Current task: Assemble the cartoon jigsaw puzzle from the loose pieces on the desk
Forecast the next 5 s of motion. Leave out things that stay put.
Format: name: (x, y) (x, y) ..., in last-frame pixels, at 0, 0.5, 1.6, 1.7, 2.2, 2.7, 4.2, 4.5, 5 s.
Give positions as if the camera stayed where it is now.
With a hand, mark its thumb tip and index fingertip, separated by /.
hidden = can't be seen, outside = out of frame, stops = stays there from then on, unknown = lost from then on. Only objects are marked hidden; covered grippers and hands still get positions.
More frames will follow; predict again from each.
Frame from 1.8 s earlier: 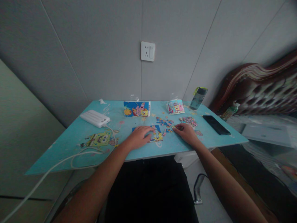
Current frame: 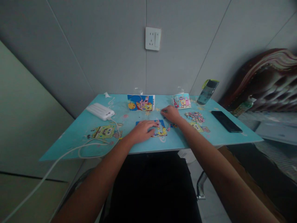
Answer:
small pink and blue jigsaw piece: (161, 111) (163, 115) (160, 126) stops
right hand: (162, 112)/(162, 111) (165, 116)/(162, 113) (162, 128)/(160, 126) (162, 128)/(160, 126) (162, 127)/(160, 125) (163, 129)/(159, 128) (168, 128)/(160, 127) (168, 129)/(159, 127) (172, 126)/(163, 123)

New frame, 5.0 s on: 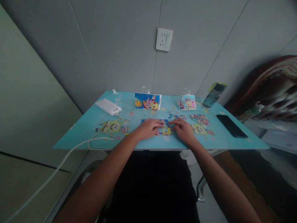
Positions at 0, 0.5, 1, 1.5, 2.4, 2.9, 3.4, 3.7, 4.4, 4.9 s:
right hand: (177, 126)/(168, 123) (175, 124)/(171, 121) (170, 126)/(169, 125) (168, 125)/(167, 126) (167, 126)/(166, 126) (167, 126)/(166, 126) (166, 125)/(166, 125) (167, 124)/(166, 125) (168, 124)/(167, 122) (169, 123)/(168, 122)

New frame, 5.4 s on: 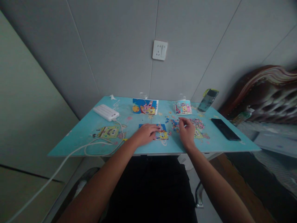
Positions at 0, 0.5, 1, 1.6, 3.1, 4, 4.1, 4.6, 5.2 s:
small yellow patterned jigsaw piece: hidden hidden hidden hidden (178, 124) (177, 123) (178, 123) (166, 131) (163, 132)
left hand: (155, 133)/(161, 132) (154, 133)/(161, 132) (156, 131)/(161, 132) (155, 120)/(160, 127) (139, 135)/(141, 130) (138, 137)/(141, 134) stops
right hand: (182, 121)/(179, 119) (182, 121)/(179, 120) (190, 121)/(188, 120) (188, 124)/(185, 122) (177, 127)/(176, 122) (178, 126)/(177, 121) (178, 126)/(177, 121) (167, 134)/(165, 130) (165, 134)/(162, 131)

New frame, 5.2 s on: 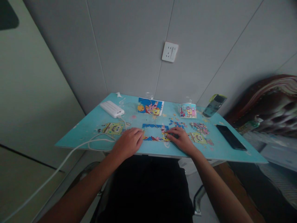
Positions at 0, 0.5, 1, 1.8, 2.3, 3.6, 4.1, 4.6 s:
small multicolored jigsaw piece: hidden hidden hidden hidden hidden (185, 126) (166, 130) (167, 133)
right hand: (168, 136)/(166, 133) (168, 137)/(165, 135) (168, 137)/(165, 136) (169, 138)/(165, 138) (195, 128)/(191, 126) (187, 132)/(185, 127) (166, 131)/(166, 131) (167, 133)/(167, 134)

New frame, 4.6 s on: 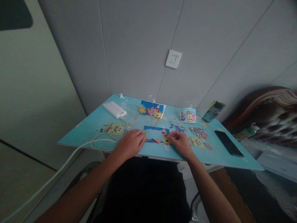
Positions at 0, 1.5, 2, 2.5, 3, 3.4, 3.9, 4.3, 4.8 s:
small multicolored jigsaw piece: (168, 136) (173, 131) (175, 131) (170, 133) (165, 135) stops
right hand: (168, 136)/(168, 137) (174, 132)/(173, 129) (175, 131)/(174, 127) (171, 135)/(168, 131) (166, 139)/(162, 136) stops

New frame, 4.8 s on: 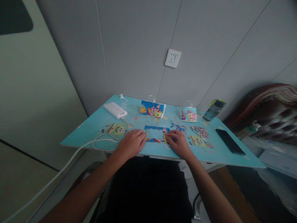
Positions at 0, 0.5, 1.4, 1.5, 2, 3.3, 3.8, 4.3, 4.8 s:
right hand: (168, 137)/(165, 136) (172, 138)/(163, 137) (174, 139)/(167, 137) (173, 138)/(167, 139) (172, 138)/(166, 137) (167, 137)/(166, 135) stops

